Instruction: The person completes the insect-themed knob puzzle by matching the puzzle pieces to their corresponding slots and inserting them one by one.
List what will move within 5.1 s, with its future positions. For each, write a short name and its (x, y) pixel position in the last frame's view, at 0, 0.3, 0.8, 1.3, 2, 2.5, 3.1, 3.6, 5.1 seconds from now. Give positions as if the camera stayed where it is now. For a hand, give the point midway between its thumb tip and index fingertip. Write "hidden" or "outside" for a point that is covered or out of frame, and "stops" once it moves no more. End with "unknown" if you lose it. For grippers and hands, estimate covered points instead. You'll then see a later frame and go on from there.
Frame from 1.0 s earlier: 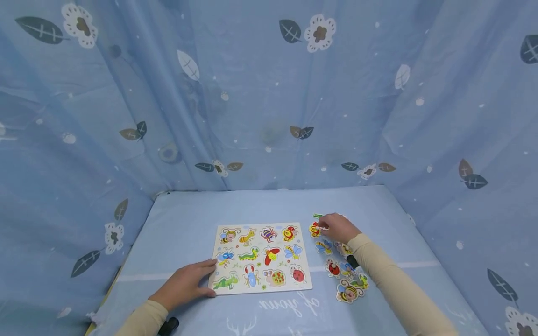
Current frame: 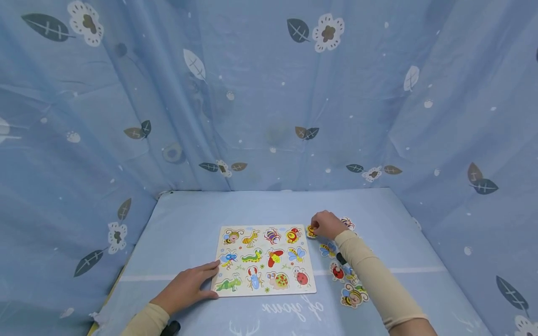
yellow and red bug puzzle piece: (312, 231) (294, 236) stops
blue dragonfly puzzle piece: (328, 249) (328, 249) (328, 249) (328, 249) (328, 249) (328, 249) (320, 249) (296, 253) (294, 254)
right hand: (310, 232) (294, 234) (289, 236) (289, 236) (313, 243) (327, 251) (321, 251) (297, 254) (294, 258)

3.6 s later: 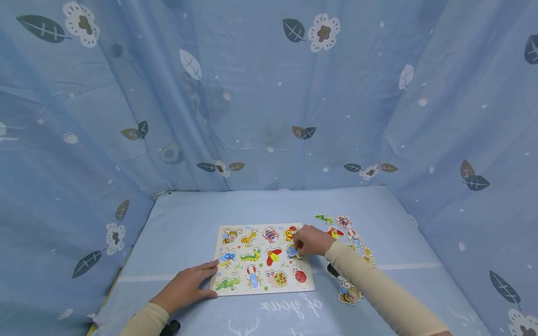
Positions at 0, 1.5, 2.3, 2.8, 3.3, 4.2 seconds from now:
right hand: (295, 253) (293, 257) (297, 252) (320, 234) (329, 235) (330, 235)

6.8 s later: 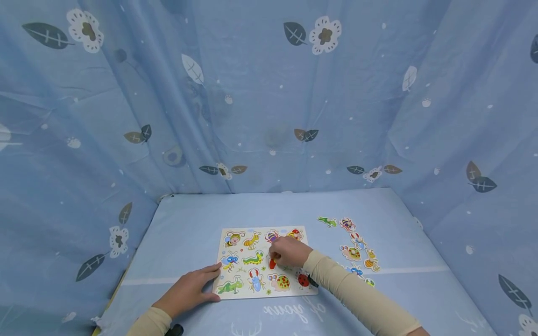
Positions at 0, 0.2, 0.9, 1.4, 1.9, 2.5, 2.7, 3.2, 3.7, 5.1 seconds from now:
striped spider puzzle piece: (347, 224) (347, 224) (347, 224) (346, 223) (347, 224) (343, 222) (338, 220) (293, 222) (273, 237) (272, 238)
right hand: (275, 260) (274, 260) (306, 235) (343, 226) (344, 226) (342, 224) (334, 221) (291, 224) (272, 235) (270, 240)

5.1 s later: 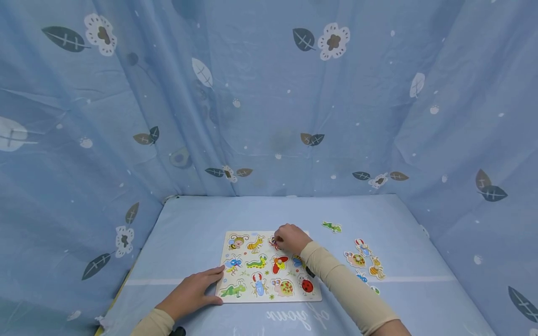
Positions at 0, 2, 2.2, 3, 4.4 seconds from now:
green grasshopper puzzle piece: (332, 227) (330, 225) (328, 225) (261, 254) (228, 289)
right hand: (273, 244) (328, 228) (328, 229) (259, 256) (228, 293)

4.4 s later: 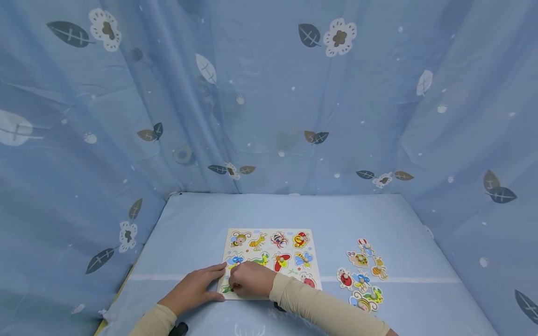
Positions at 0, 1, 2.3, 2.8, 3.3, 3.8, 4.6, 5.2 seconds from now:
spotted snail puzzle piece: (359, 259) (359, 259) (361, 259) (348, 254) (299, 271) (286, 283) stops
right hand: (231, 291) (264, 262) (359, 261) (347, 257) (297, 272) (282, 285) stops

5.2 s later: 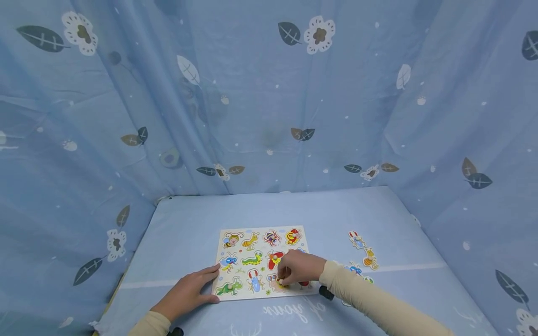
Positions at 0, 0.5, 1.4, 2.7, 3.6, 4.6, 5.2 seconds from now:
yellow ant puzzle piece: (370, 259) (370, 260) (371, 260) hidden (247, 243) stops
right hand: (278, 284) (318, 259) (363, 261) unknown

